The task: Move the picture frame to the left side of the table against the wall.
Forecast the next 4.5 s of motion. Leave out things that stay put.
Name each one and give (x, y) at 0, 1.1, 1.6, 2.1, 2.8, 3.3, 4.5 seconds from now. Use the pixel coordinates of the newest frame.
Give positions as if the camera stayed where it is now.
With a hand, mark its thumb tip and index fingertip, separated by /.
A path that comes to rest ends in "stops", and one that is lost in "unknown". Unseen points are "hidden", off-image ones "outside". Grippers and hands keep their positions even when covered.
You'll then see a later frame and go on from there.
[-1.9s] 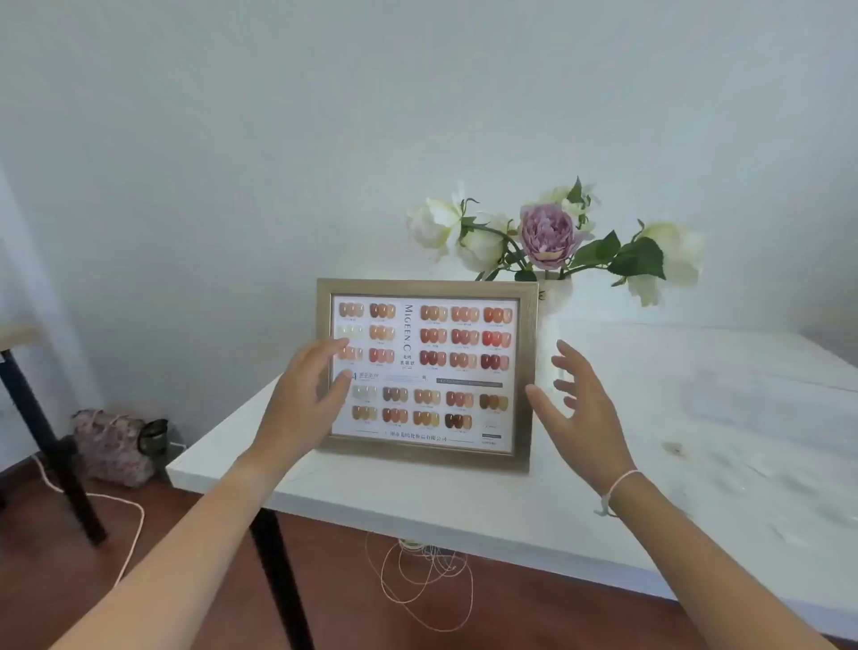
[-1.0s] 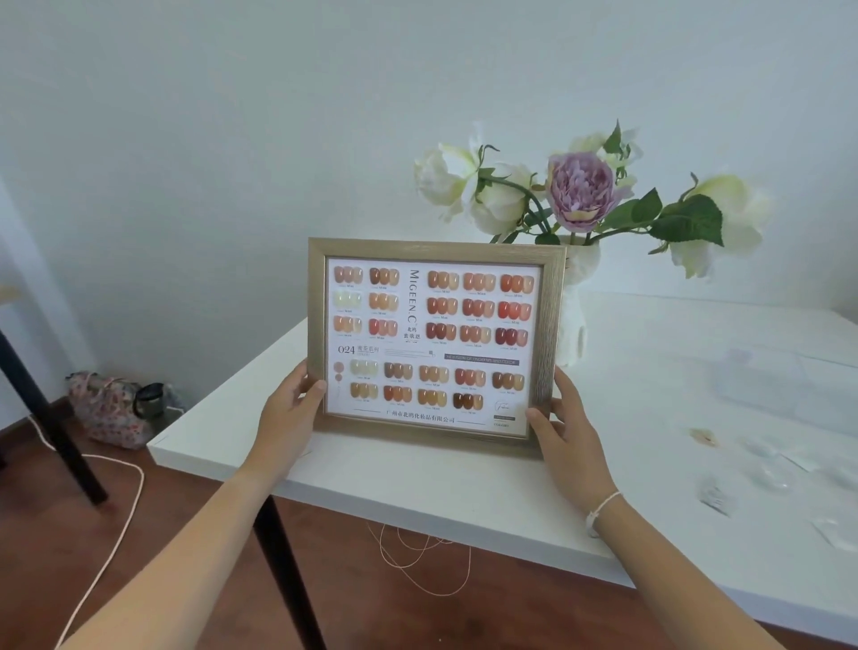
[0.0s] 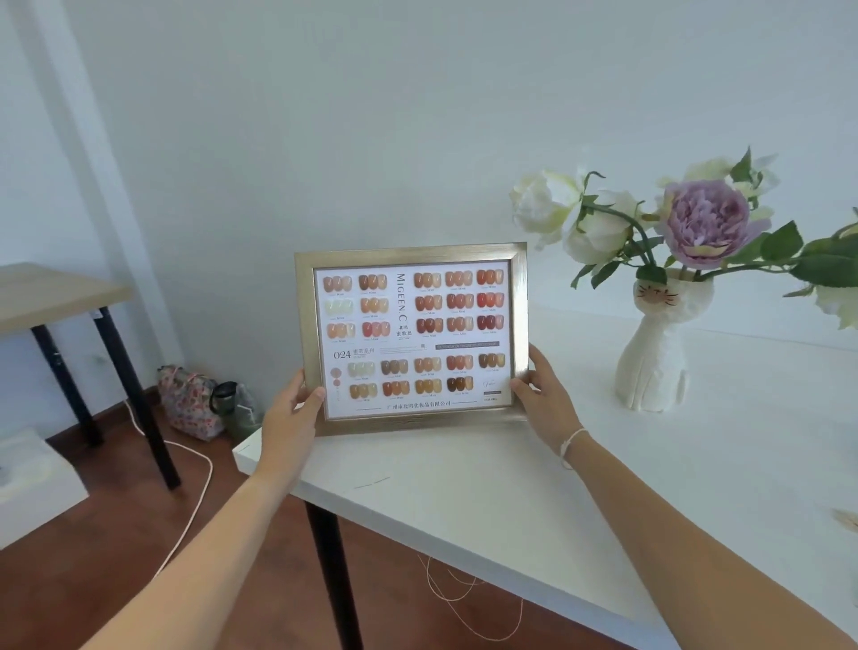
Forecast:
gold picture frame with nail color chart: (414, 338) (481, 293) stops
left hand: (320, 390)/(317, 364) (409, 327)/(416, 310) (415, 320)/(421, 302) (415, 323)/(417, 301) (416, 328)/(421, 308) (418, 330)/(414, 309) (453, 390)/(443, 367)
right hand: (515, 378)/(516, 338) (553, 327)/(558, 300) (555, 322)/(562, 297) (556, 323)/(565, 298) (556, 327)/(562, 308) (556, 327)/(569, 309) (597, 400)/(606, 372)

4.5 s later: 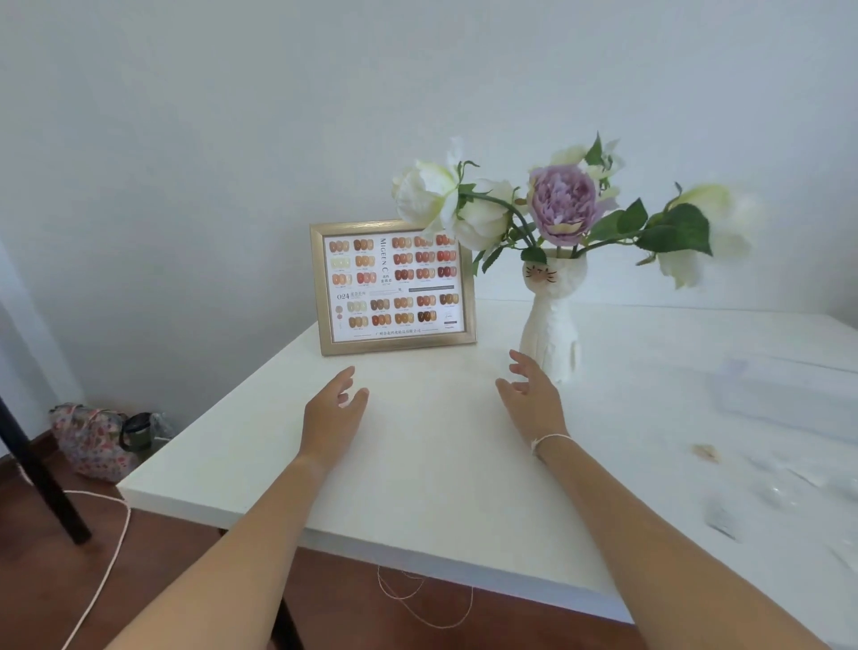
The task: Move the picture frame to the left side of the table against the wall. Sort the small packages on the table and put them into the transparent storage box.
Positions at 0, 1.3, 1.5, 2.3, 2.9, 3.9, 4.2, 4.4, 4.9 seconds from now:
small packet of gold charms: (706, 453) (706, 453) (706, 453) (699, 441) (747, 379) (752, 372) (740, 396) stops
small packet of silvery white charms: (808, 476) hidden hidden (813, 464) (854, 432) (837, 362) (813, 358) (785, 364) (776, 410)
left hand: (362, 388)/(353, 366) (708, 451)/(706, 427) (706, 453)/(700, 437) (668, 425)/(696, 416) (715, 358)/(738, 361) (758, 344)/(766, 347) (737, 353)/(751, 346) (722, 355)/(742, 352) (718, 421)/(738, 423)
right hand: (501, 380)/(508, 352) (809, 467)/(787, 432) (816, 460)/(787, 428) (810, 474)/(789, 440) outside/(849, 407) (855, 343)/(853, 334) (823, 338)/(828, 333) (792, 343)/(798, 337) (782, 361)/(780, 367)

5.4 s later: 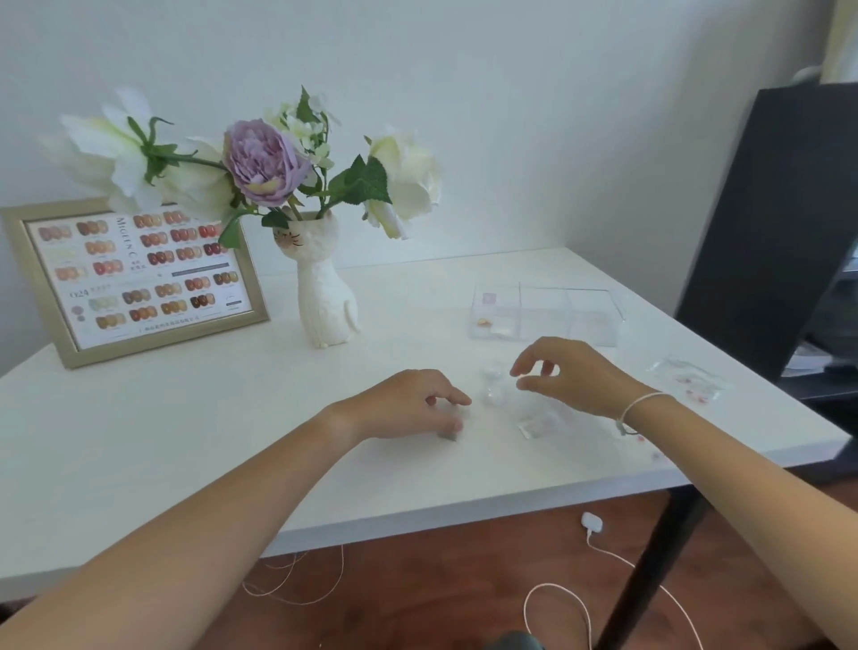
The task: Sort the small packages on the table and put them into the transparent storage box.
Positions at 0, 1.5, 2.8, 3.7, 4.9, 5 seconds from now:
small packet of silver rhinestones: (449, 430) (466, 347) (487, 307) (485, 325) stops
small packet of white rhinestones: (539, 425) (539, 327) (532, 280) (497, 317) (501, 329) (501, 329)
left hand: (462, 422)/(472, 402) (461, 338)/(458, 329) (485, 290)/(493, 292) (467, 308)/(481, 305) (498, 371)/(500, 360) (498, 372)/(501, 361)
right hand: (514, 381)/(512, 378) (548, 316)/(540, 321) (536, 264)/(534, 259) (506, 291)/(499, 295) (540, 380)/(542, 372) (539, 379)/(541, 370)

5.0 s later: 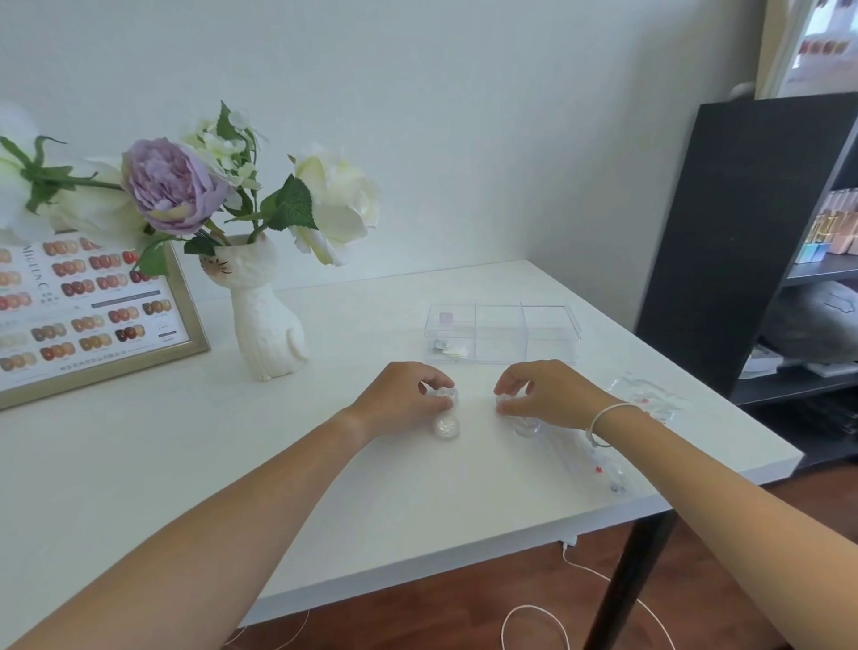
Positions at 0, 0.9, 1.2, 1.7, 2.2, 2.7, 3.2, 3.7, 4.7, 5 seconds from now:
small round jar of white beads: (445, 397) (490, 303) (490, 310) (488, 316) (487, 321) stops
small round jar of silver beads: (507, 401) (536, 299) (538, 294) (534, 298) (531, 298) (509, 303) (506, 320) (505, 322) (507, 330) (507, 330)
left hand: (451, 400)/(455, 388) (498, 305)/(496, 300) (496, 310)/(494, 310) (490, 321)/(490, 318) (490, 322)/(489, 319) (452, 304)/(459, 297) (444, 321)/(437, 301) (444, 320)/(436, 301) (449, 435)/(455, 411) (450, 432)/(459, 418)
right hand: (493, 407)/(495, 397) (533, 294)/(530, 292) (533, 289)/(530, 287) (531, 293)/(526, 293) (528, 294)/(524, 293) (503, 299)/(500, 297) (506, 319)/(501, 320) (504, 315)/(501, 320) (519, 430)/(512, 411) (523, 418)/(515, 403)

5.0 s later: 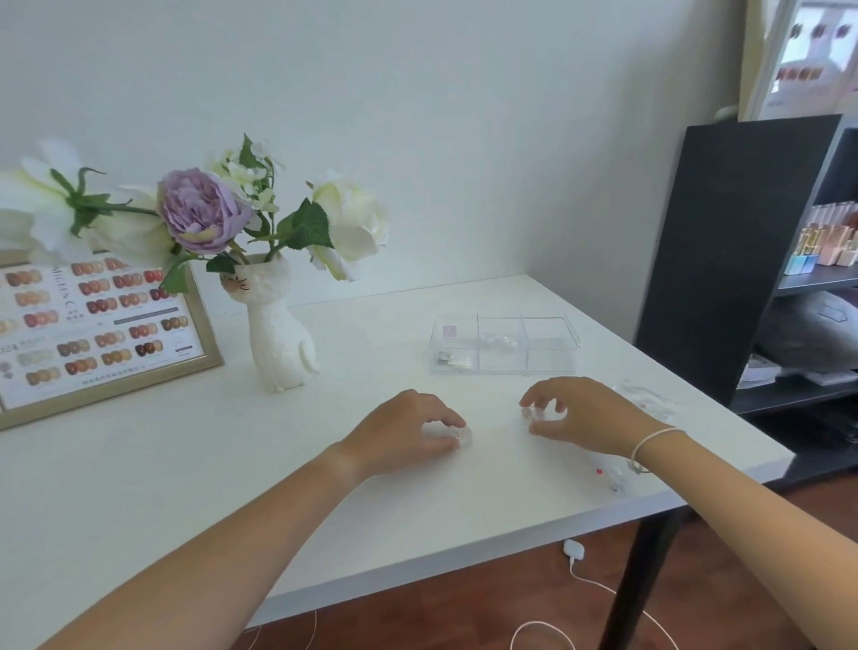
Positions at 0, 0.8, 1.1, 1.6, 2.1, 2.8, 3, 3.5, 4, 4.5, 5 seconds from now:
small round jar of pearly beads: (460, 436) (493, 318) (493, 335) (494, 351) stops
small round jar of glittery beads: (532, 415) (547, 294) (547, 309) (539, 315) (519, 324) (514, 342) (513, 344) (512, 353) stops
clear bag of red and blue charms: (601, 468) (601, 468) (601, 468) (601, 468) (601, 468) (601, 468) (601, 468) (601, 468) (601, 468) (601, 468) (584, 460)
left hand: (457, 437)/(465, 425) (495, 321)/(498, 315) (496, 339)/(495, 335) (495, 353)/(496, 344) (472, 323)/(476, 313) (440, 340)/(438, 325) (439, 340)/(437, 325) (439, 341)/(437, 327) (451, 337)/(452, 321) (589, 452)/(577, 421) (573, 457)/(568, 428)
right hand: (526, 423)/(518, 409) (541, 295)/(545, 289) (542, 310)/(544, 304) (534, 315)/(536, 310) (514, 324)/(520, 322) (513, 344)/(511, 339) (510, 350)/(512, 343) (514, 326)/(510, 334) (595, 360)/(589, 354) (622, 416)/(627, 383) (624, 389)/(631, 356)

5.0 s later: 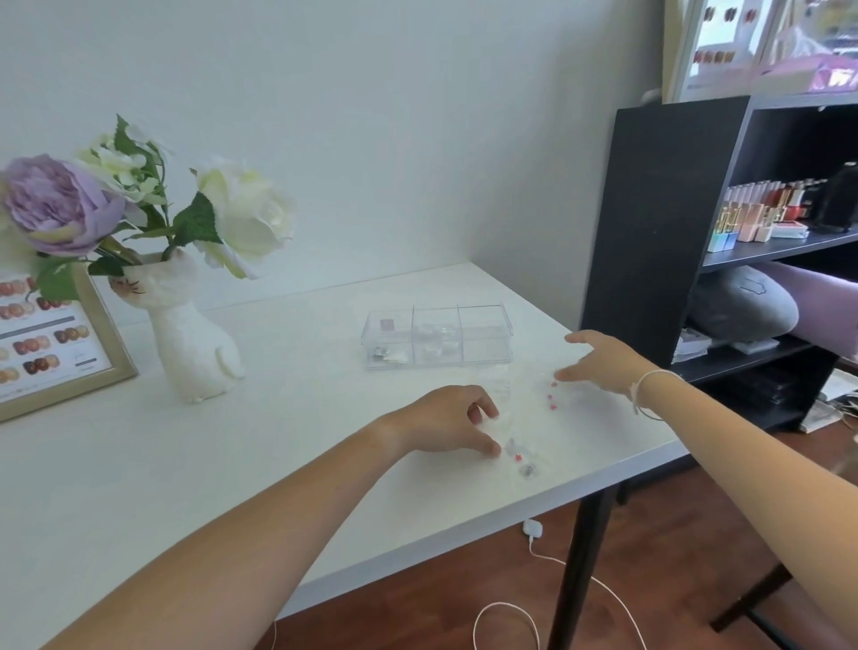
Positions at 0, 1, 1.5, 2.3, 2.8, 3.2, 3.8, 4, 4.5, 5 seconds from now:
clear bag of red and orange charms: (558, 389) (545, 384) (505, 287) (476, 341) stops
clear bag of red and blue charms: (512, 450) (473, 433) (462, 425) (441, 418) (441, 413) (444, 400) (444, 345) (451, 310) (481, 291) (486, 345)
clear bag of tiny pale charms: (499, 385) (499, 385) (499, 385) (499, 385) (499, 385) (499, 385) (504, 392) (516, 378) (562, 284) (529, 279)
left hand: (501, 448)/(498, 419) (459, 423)/(467, 405) (444, 406)/(457, 394) (430, 390)/(439, 377) (431, 383)/(441, 371) (432, 370)/(443, 357) (432, 322)/(442, 310) (433, 282)/(445, 273) (464, 266)/(475, 261) (460, 297)/(471, 289)
right hand: (554, 374)/(562, 340) (538, 384)/(550, 378) (518, 295)/(521, 272) (470, 320)/(471, 301) (505, 297)/(500, 299) (485, 373)/(499, 362) (510, 379)/(507, 374) (520, 357)/(524, 354) (575, 267)/(577, 266) (539, 264)/(542, 263)

